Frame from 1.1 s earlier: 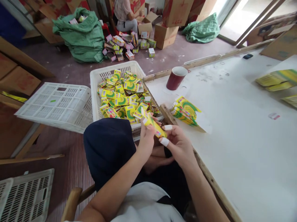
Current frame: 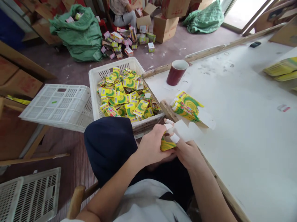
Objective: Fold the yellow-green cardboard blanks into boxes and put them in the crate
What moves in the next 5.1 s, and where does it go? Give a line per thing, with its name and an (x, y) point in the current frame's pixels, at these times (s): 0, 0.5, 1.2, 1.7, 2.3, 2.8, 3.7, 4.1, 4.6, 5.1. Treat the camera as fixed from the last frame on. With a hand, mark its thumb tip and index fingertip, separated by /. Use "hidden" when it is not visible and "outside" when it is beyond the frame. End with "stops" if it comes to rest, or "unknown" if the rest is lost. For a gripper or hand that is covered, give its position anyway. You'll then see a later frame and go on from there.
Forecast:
yellow-green cardboard box: (170, 141) (167, 135) (161, 132) (124, 102) stops
yellow-green cardboard blank: (191, 105) (191, 105) (191, 105) (186, 102) (190, 104) (193, 105) (147, 126) (149, 127) stops
left hand: (173, 150)/(170, 130) (162, 139)/(161, 125) (162, 142)/(159, 126) (158, 126)/(147, 111) (163, 135)/(161, 125) (165, 136)/(162, 126) (137, 122)/(152, 119) (140, 124)/(153, 120) (143, 121)/(153, 118) (147, 121)/(158, 121)
right hand: (168, 132)/(164, 118) (169, 136)/(161, 123) (163, 142)/(160, 134) (190, 113)/(185, 109) (193, 116)/(195, 108) (194, 117)/(200, 109) (152, 138)/(159, 131) (152, 140)/(160, 129) stops

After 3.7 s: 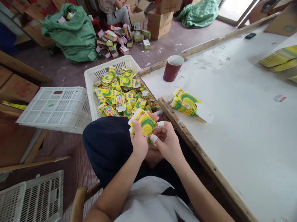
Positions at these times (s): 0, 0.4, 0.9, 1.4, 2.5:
left hand: (134, 120)/(149, 116) (137, 123)/(151, 118) (140, 119)/(151, 115) (144, 119)/(155, 118) (139, 117)/(147, 121)
right hand: (151, 136)/(157, 128) (151, 137)/(158, 127) (152, 136)/(157, 124) (153, 137)/(157, 126) (145, 142)/(151, 127)

